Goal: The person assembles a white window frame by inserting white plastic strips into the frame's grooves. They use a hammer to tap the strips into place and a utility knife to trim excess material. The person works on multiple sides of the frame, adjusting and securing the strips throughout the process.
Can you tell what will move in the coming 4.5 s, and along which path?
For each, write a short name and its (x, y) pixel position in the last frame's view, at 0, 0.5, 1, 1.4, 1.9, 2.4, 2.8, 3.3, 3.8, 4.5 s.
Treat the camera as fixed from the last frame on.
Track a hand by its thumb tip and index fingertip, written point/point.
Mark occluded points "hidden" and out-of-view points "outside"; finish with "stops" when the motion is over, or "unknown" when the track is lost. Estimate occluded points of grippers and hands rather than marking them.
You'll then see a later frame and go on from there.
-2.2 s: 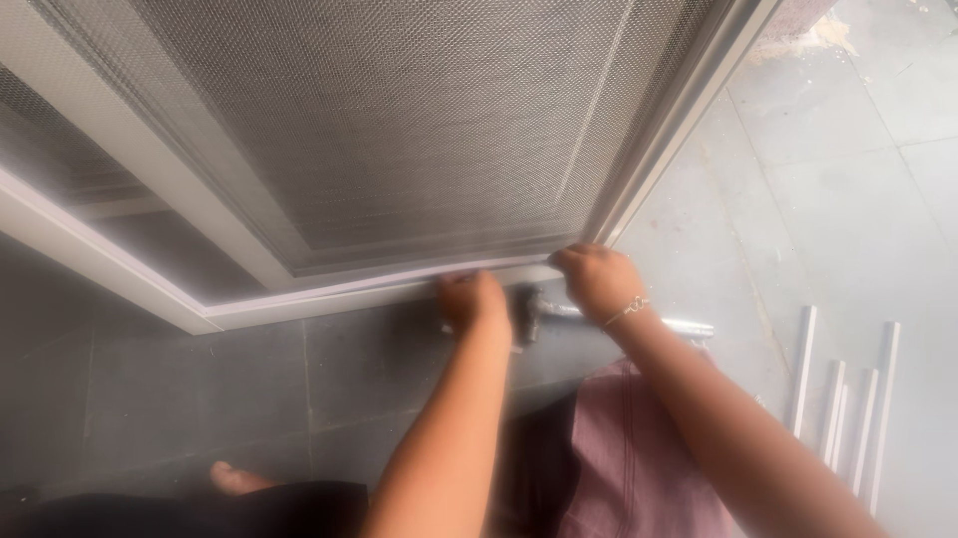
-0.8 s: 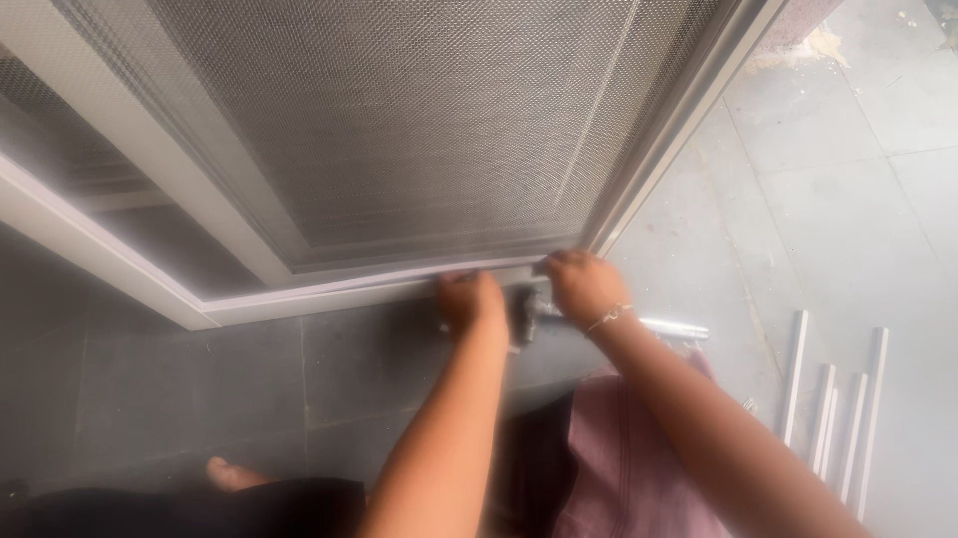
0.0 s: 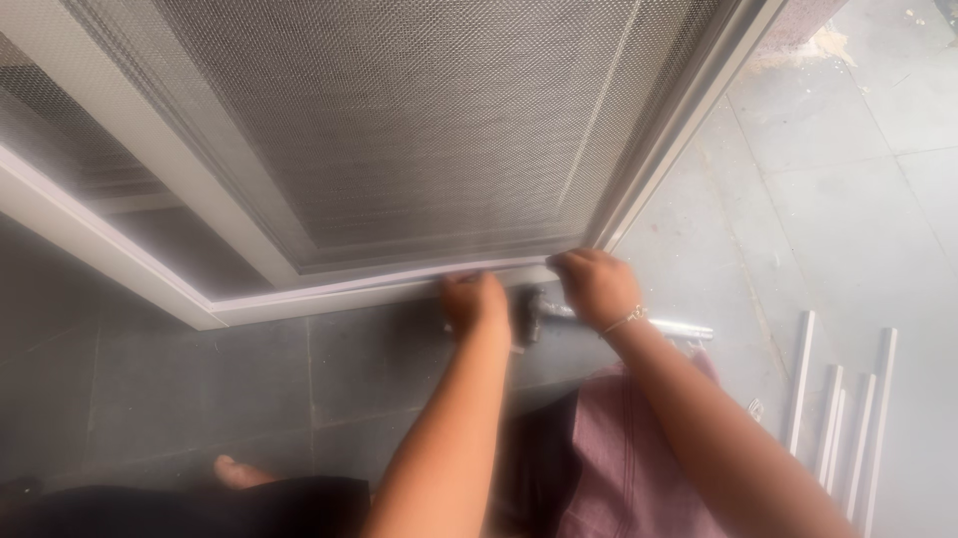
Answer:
blue utility knife: (560, 262) (573, 256) (589, 251) (584, 264) (544, 288) (570, 275) (558, 276) (542, 278) (517, 292) (529, 299)
left hand: (485, 271)/(474, 271) (488, 270)/(477, 271) (486, 277)/(477, 278) (459, 277)/(457, 270) (465, 290)/(471, 273) (464, 292)/(474, 274) stops
right hand: (563, 264)/(553, 263) (572, 258)/(561, 255) (585, 261)/(581, 246) (564, 266)/(566, 269) (533, 290)/(538, 292) (547, 274)/(556, 277) (540, 273)/(556, 269) (528, 277)/(545, 276) (528, 283)/(543, 282) (520, 307)/(529, 302)

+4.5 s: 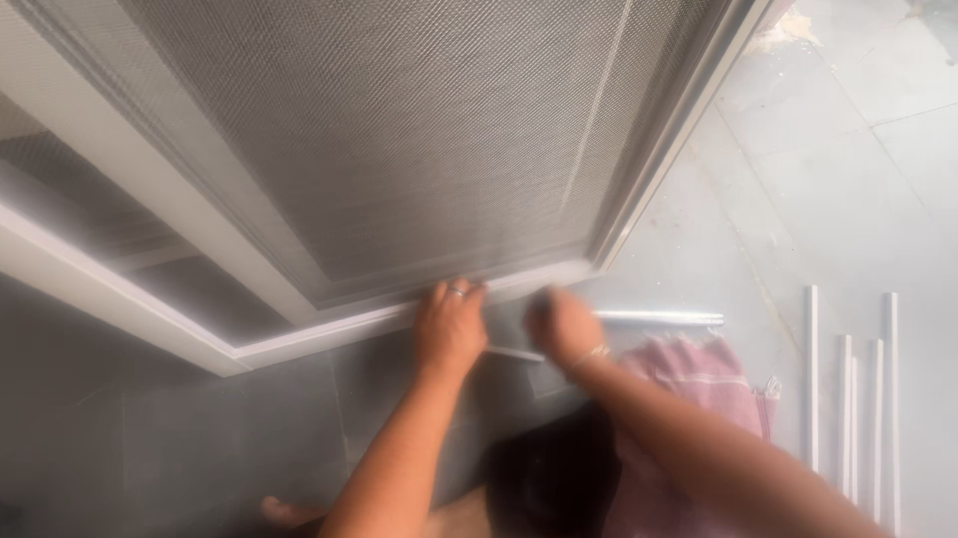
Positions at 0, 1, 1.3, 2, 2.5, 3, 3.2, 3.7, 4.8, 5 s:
metal-handled hammer: (614, 317) (614, 317) (614, 317) (624, 317) (642, 288) (661, 268) (655, 271) (638, 282) (614, 267) (586, 277)
blue utility knife: (540, 306) (528, 287) (548, 284) (445, 411) stops
left hand: (471, 312)/(481, 287) (474, 312)/(483, 287) (472, 314)/(482, 289) (438, 329)/(451, 297) (458, 317)/(457, 299) (454, 319)/(454, 301) (456, 319)/(456, 300) (455, 321)/(455, 295) (454, 322)/(453, 292) (437, 326)/(437, 299)
right hand: (532, 314)/(540, 309) (520, 291)/(537, 282) (517, 300)/(531, 291) (584, 313)/(586, 306) (627, 300)/(614, 283) (614, 281)/(625, 258) (614, 277)/(625, 263) (607, 276)/(596, 266) (598, 260)/(580, 256) (571, 261)/(556, 259)

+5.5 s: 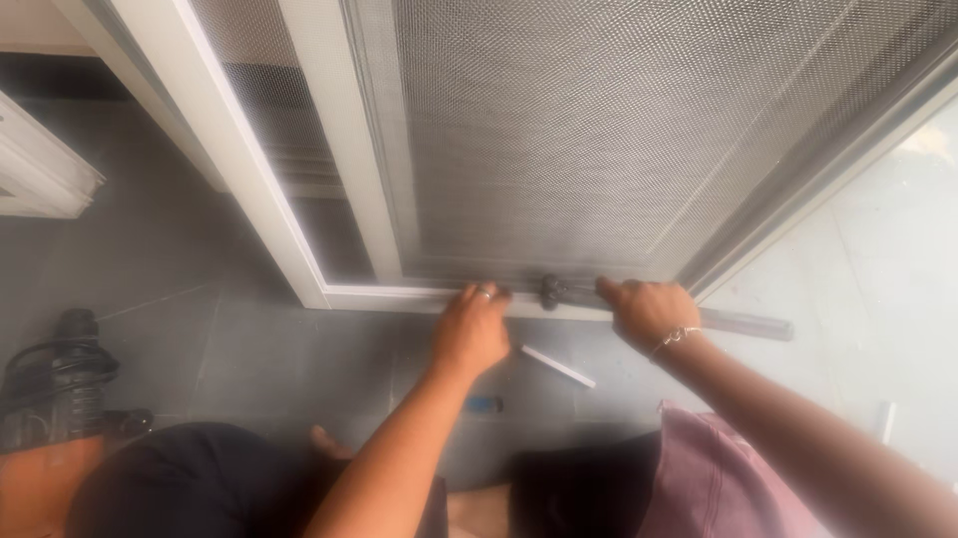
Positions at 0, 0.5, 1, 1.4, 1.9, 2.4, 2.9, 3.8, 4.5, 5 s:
white window frame with mesh screen: (531, 127) (531, 127) (531, 127) (531, 127) (506, 135) (506, 130) (532, 125) (507, 90) (547, 36) (602, 79)
metal-handled hammer: (651, 308) (591, 305) (543, 289) (523, 299) (489, 313) (464, 321) (493, 389) (484, 385) stops
left hand: (492, 321)/(499, 296) (445, 329)/(444, 295) (387, 339)/(381, 294) (387, 348)/(381, 292) (335, 320)/(318, 291) (336, 306)/(335, 292) (325, 284)/(297, 279) (348, 256)/(323, 261) (338, 259)/(305, 259) (331, 249)/(295, 248)
right hand: (622, 298)/(606, 292) (577, 293)/(565, 286) (533, 282)/(525, 276) (512, 282)/(498, 278) (469, 306)/(466, 307) (453, 316)/(450, 316) (472, 390)/(476, 371) (318, 208)/(293, 187) (246, 53)/outside (268, 154)/outside

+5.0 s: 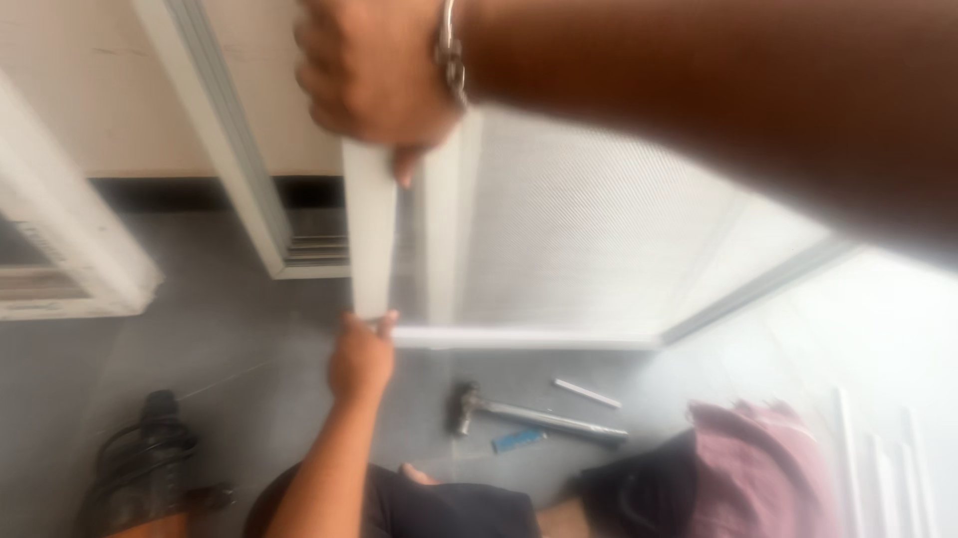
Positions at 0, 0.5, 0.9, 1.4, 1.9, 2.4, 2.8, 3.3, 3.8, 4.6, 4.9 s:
white window frame with mesh screen: (614, 164) (657, 144) (697, 107) (675, 134) (579, 177) (554, 199) (561, 210) (574, 216) stops
long white plastic strip: hidden hidden hidden hidden hidden hidden (872, 532) (955, 499) (878, 452) (674, 332) (654, 329)
left hand: (391, 312)/(352, 319) (468, 347)/(444, 355) (673, 310)/(613, 271) outside (374, 154)/(296, 133) (389, 299)/(336, 270) (435, 381)/(380, 357) (458, 387)/(431, 351) (481, 401)/(473, 366) (505, 376)/(495, 367) (477, 367)/(482, 358)
right hand: (434, 218)/(402, 125) (587, 429)/(581, 347) (686, 481)/(700, 400) (807, 307)/(826, 240) (887, 123)/(917, 117) (727, 260)/(771, 236) (825, 477)/(857, 494) (884, 456)/(900, 470) (787, 432)/(793, 435) (574, 374)/(584, 368) (564, 357)/(565, 344)

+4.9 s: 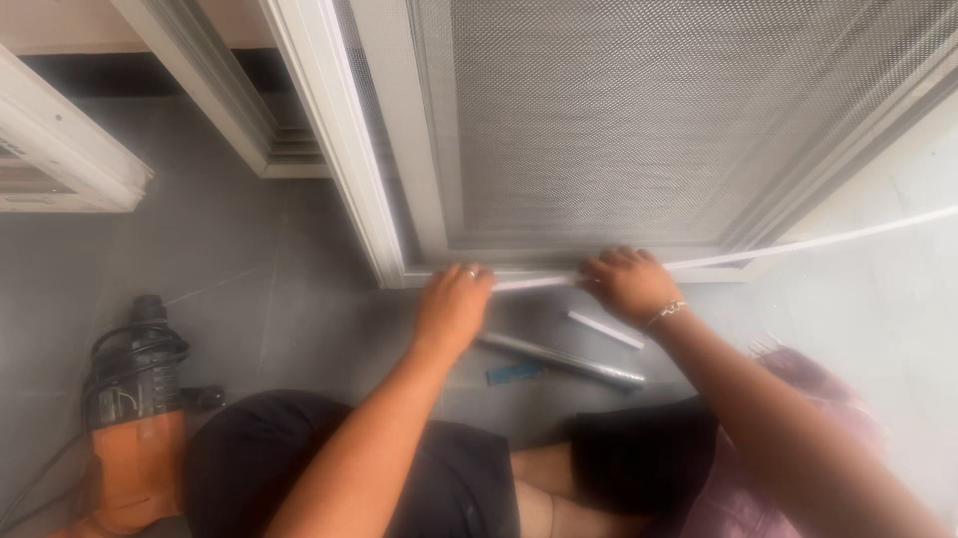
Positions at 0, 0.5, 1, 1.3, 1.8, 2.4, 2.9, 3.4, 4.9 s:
blue utility knife: (515, 374) (515, 374) (519, 377) (522, 379) (526, 383) (768, 271) (753, 275) (748, 274) (781, 268)
long white plastic strip: (704, 262) (692, 259) (694, 267) (691, 273) (698, 275) (769, 274) (764, 274) (760, 275) (735, 283)
left hand: (479, 289)/(486, 280) (452, 278)/(451, 267) (557, 280)/(561, 268) (576, 283)/(580, 273) (571, 276)/(570, 274) (559, 273)/(563, 267) (568, 277)/(557, 266) (577, 271)/(556, 266) (548, 307)/(539, 290)
right hand: (587, 283)/(592, 267) (664, 258)/(664, 256) (663, 265)/(648, 265) (656, 272)/(643, 270) (512, 405)/(506, 393) (732, 281)/(729, 278) (738, 287)/(733, 289) (732, 285)/(727, 291) (746, 272)/(741, 264)

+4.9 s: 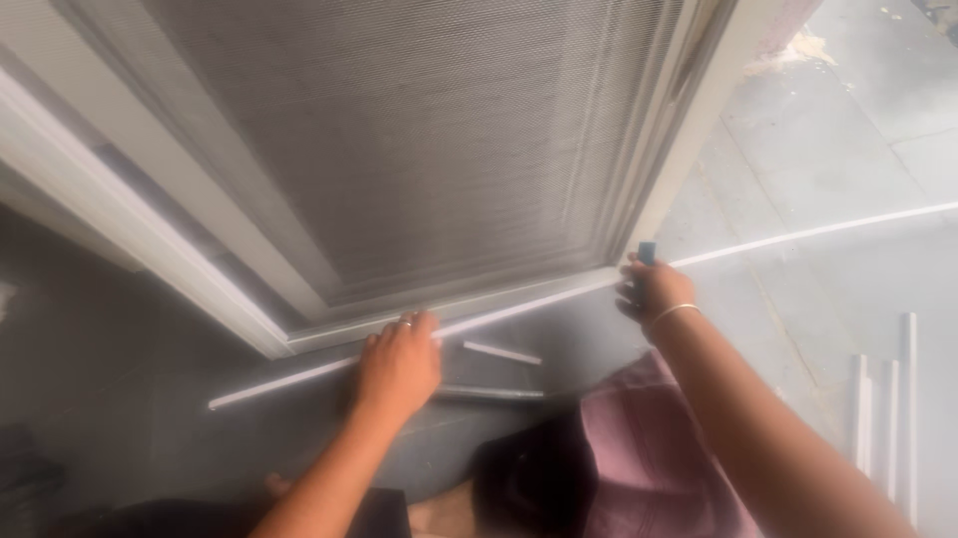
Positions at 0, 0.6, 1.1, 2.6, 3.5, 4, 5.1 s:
blue utility knife: (647, 260) (500, 345) (455, 367) (477, 366) (447, 363) (453, 360) (459, 361)
long white plastic strip: (614, 281) (485, 350) (469, 354) stops
left hand: (441, 343)/(431, 328) (429, 372)/(428, 371) (440, 365)/(435, 369) stops
right hand: (628, 267)/(625, 259) (493, 362)/(498, 356) (457, 377)/(466, 378) (474, 387)/(487, 380) (456, 384)/(463, 380) (462, 383)/(469, 379) (468, 381)/(473, 372)

